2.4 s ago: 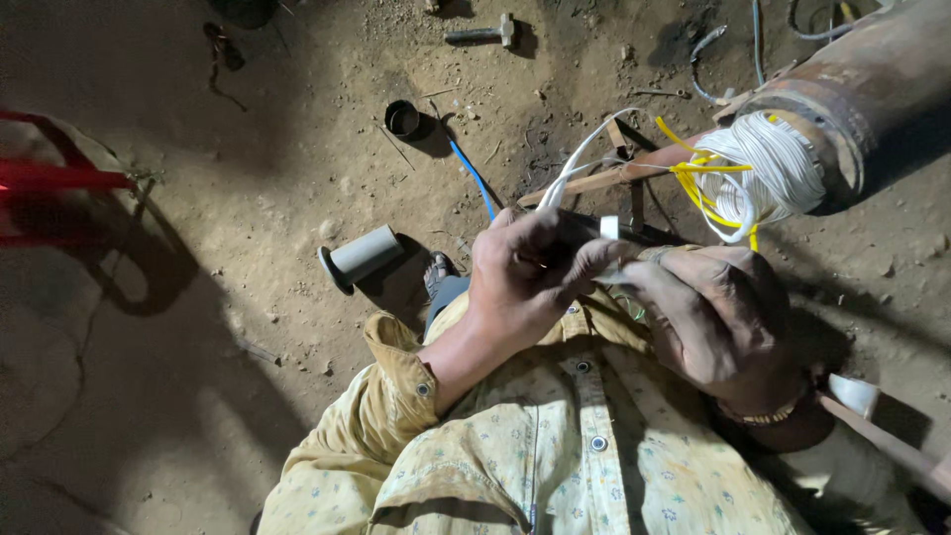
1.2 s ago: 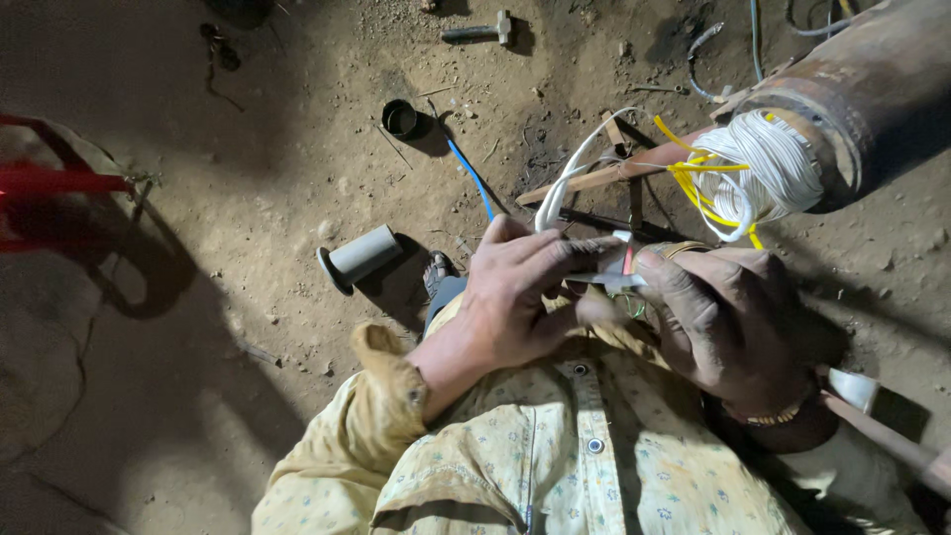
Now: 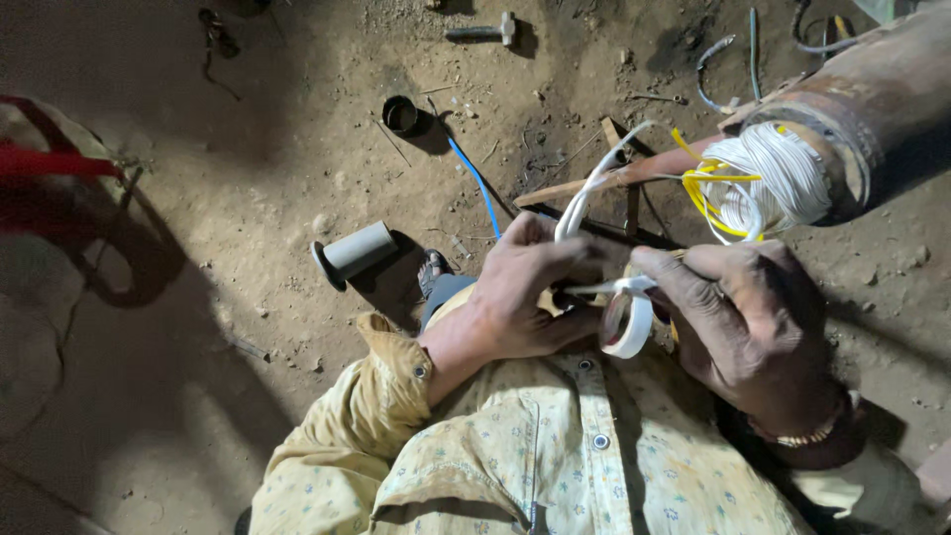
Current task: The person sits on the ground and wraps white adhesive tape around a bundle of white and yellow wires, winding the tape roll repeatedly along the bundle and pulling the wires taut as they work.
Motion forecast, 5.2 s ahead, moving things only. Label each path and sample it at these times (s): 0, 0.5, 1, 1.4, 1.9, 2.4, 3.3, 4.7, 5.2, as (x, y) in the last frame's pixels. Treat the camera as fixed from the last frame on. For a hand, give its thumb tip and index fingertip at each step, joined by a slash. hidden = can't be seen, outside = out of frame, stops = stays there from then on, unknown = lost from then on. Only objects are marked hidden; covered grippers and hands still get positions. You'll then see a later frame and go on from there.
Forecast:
white adhesive tape roll: (626, 322) (630, 251) (615, 241) (630, 317) (617, 252) (611, 246) (642, 257) (637, 319) (648, 343)
white and yellow wire bundle with blue cable: (572, 278) (576, 269) (576, 272) (580, 274) (573, 266) (575, 270) (580, 259) (597, 273) (607, 286)
left hand: (611, 308)/(600, 263) (611, 309)/(606, 236) (634, 285)/(606, 259) (604, 310)/(607, 268) (633, 304)/(602, 230) (625, 298)/(597, 272) (620, 270)/(628, 235) (594, 309)/(616, 280) (612, 317)/(622, 299)
right hand: (672, 296)/(649, 255) (692, 293)/(667, 263) (683, 304)/(666, 280) (683, 299)/(667, 278) (706, 309)/(679, 287) (694, 304)/(678, 286) (688, 300)/(690, 284) (679, 335)/(683, 303) (663, 341)/(673, 315)

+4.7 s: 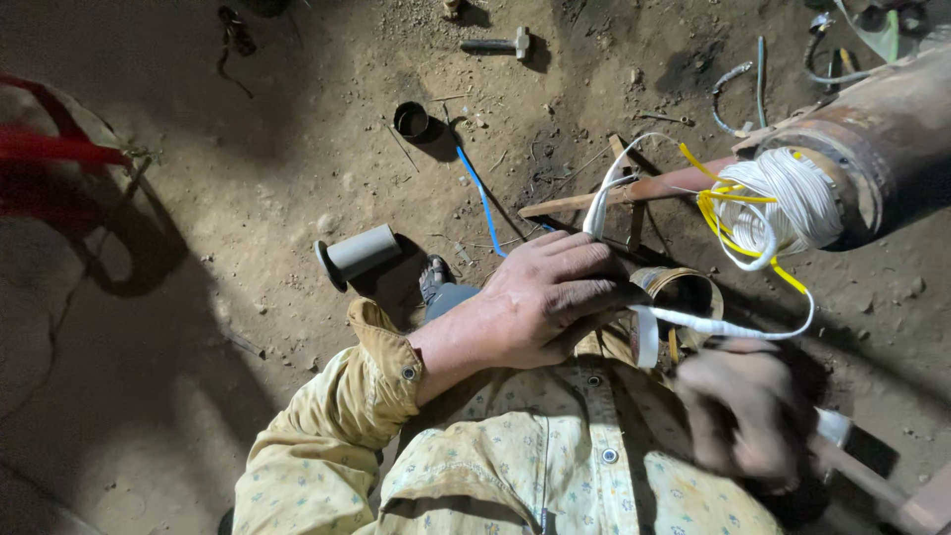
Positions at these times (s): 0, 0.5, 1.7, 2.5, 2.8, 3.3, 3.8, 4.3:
white adhesive tape roll: (648, 337) (654, 361) (664, 339) (678, 303) (656, 309) (649, 347) (671, 290) (668, 345)
left hand: (605, 325)/(628, 297) (622, 334)/(634, 316) (628, 330)/(646, 301) (618, 345)/(637, 309) (616, 328)/(631, 297) (608, 343)/(638, 302) (607, 344)/(624, 307) (616, 332)/(643, 291)
right hand: (688, 356)/(695, 324) (669, 360)/(680, 335) (654, 358)/(670, 299) (647, 336)/(670, 307) (649, 324)/(661, 298) (642, 399)/(660, 330) (636, 328)/(661, 283) (647, 383)/(667, 311)

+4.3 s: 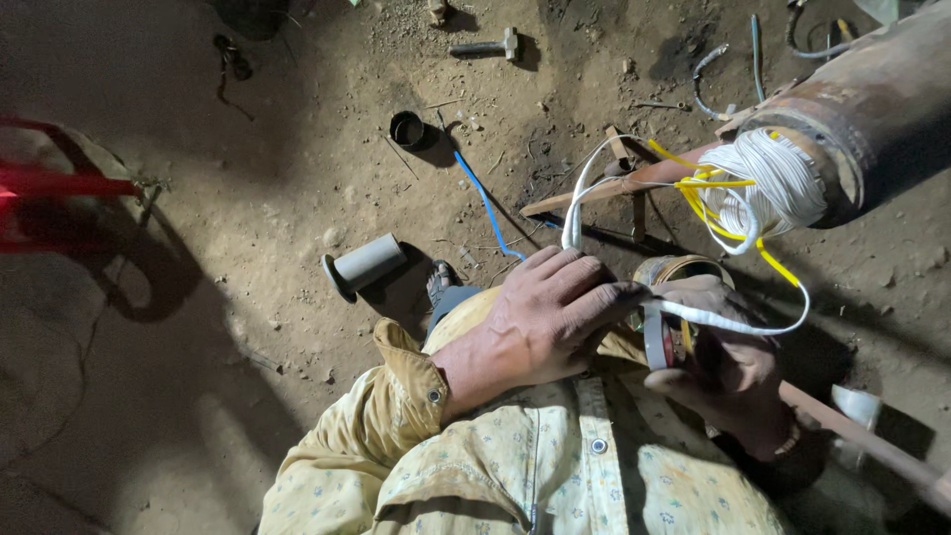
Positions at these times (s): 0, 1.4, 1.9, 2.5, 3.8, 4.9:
white adhesive tape roll: (658, 336) (658, 290) (662, 330) (653, 281) (659, 312) (656, 309)
left hand: (605, 326)/(627, 283) (617, 345)/(626, 314) (616, 316)/(630, 288) (622, 328)/(626, 308) (622, 314)/(627, 289) (626, 314)/(628, 292)
right hand: (640, 375)/(655, 301) (647, 333)/(686, 293) (640, 367)/(661, 301) (630, 307)/(646, 271) (635, 333)/(651, 290) (637, 334)/(646, 285)

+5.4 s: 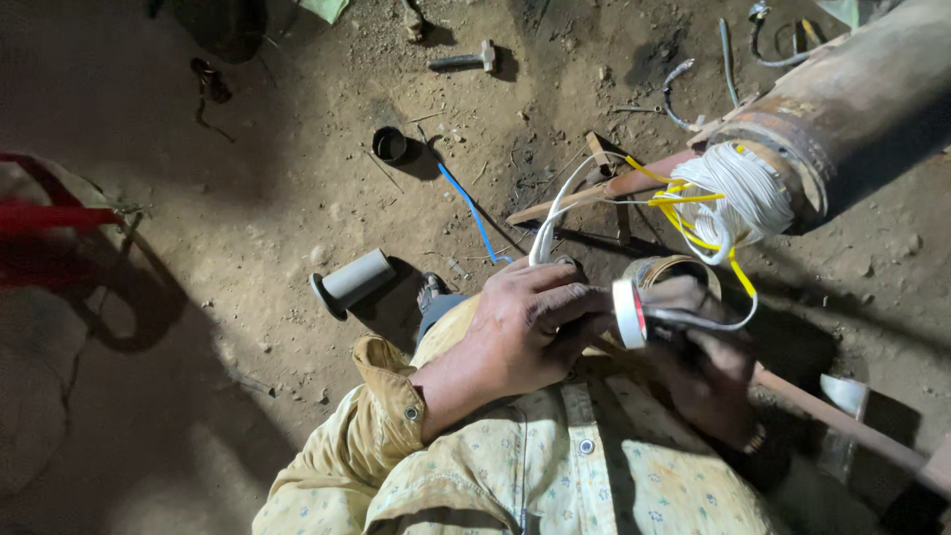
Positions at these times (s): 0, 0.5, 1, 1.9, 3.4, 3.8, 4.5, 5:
white adhesive tape roll: (630, 314) (632, 297) (635, 334) (628, 324) (636, 278) (634, 307) (630, 272) (638, 326)
left hand: (603, 329)/(610, 308) (601, 330)/(605, 305) (606, 320)/(614, 296) (596, 307)/(597, 288) (603, 334)/(612, 306) (603, 317)/(606, 296) (609, 325)/(614, 304) (589, 326)/(619, 286)
right hand: (622, 345)/(636, 306) (618, 331)/(622, 286) (656, 396)/(675, 322) (621, 352)/(633, 300) (634, 297)/(656, 263) (619, 326)/(625, 290) (626, 290)/(652, 244) (637, 341)/(643, 302)

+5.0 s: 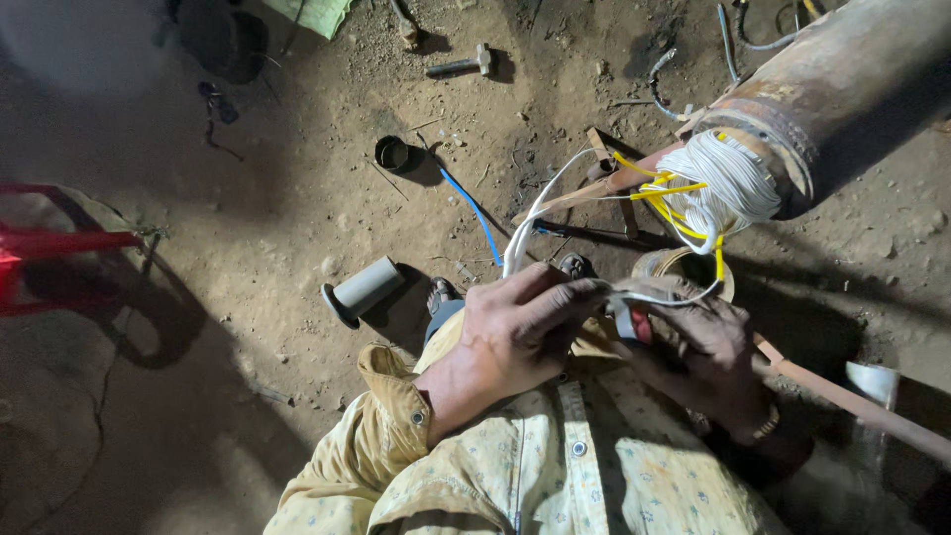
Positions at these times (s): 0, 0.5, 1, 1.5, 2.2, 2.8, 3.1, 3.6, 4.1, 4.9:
white adhesive tape roll: (632, 321) (607, 340) (612, 283) (619, 290) (629, 273) (637, 327) (630, 278) (630, 307) (632, 262) hidden
white and yellow wire bundle with blue cable: (565, 294) (569, 305) (568, 299) (564, 297) (568, 304) (565, 294) (563, 293) (558, 294) (566, 297) (544, 287)
left hand: (579, 323)/(603, 283) (587, 352)/(608, 300) (585, 329)/(601, 296) (584, 317)/(592, 287) (596, 327)/(606, 302) (585, 317)/(606, 285) (589, 312)/(606, 285) (591, 308)/(596, 288) (595, 324)/(609, 298) (575, 302)/(573, 281)
right hand: (631, 336)/(635, 296) (635, 317)/(635, 302) (617, 320)/(622, 289) (610, 320)/(612, 283) (632, 304)/(637, 268) (630, 329)/(626, 305) (668, 327)/(621, 291) (624, 322)/(624, 285) (649, 277)/(635, 262) (706, 370)/(670, 361)

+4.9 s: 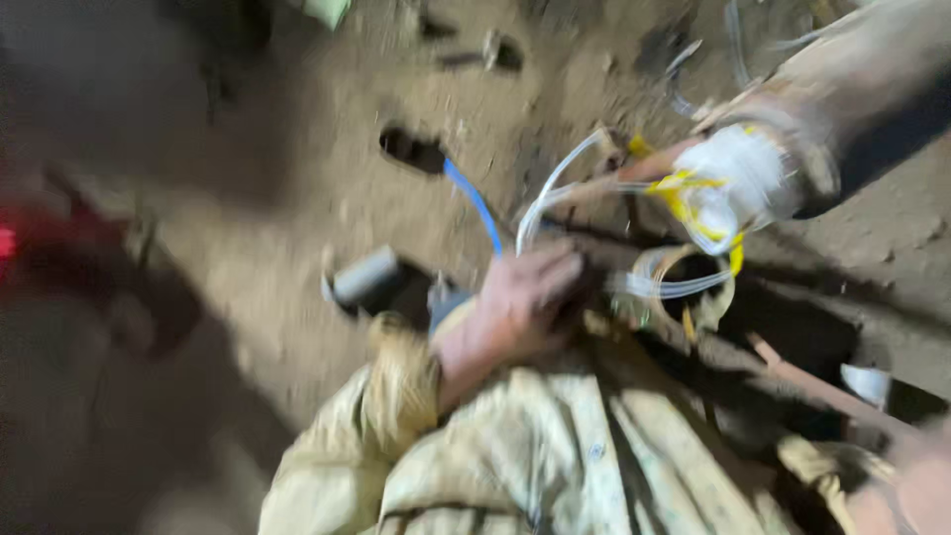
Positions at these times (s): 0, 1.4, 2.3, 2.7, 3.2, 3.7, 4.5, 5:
white adhesive tape roll: hidden (755, 354) (779, 304) (816, 282) (877, 284) (858, 302) (648, 298) (728, 201)
white and yellow wire bundle with blue cable: (565, 275) (561, 291) (576, 282) (578, 277) (586, 275) (572, 241) (584, 254) (583, 250)
left hand: (594, 291)/(594, 270) (500, 331)/(502, 315) (534, 309)/(528, 290) (543, 309)/(523, 306) (574, 312)/(563, 284) (570, 262)/(548, 262) (598, 274)/(583, 269) (553, 286)/(546, 279)
right hand: (726, 362)/(690, 352) (744, 347)/(697, 347) (772, 286)/(723, 301) (809, 260)/(762, 272) (874, 271)/(812, 275) (859, 287)/(810, 297) (622, 299)/(608, 286) (716, 189)/(683, 206)

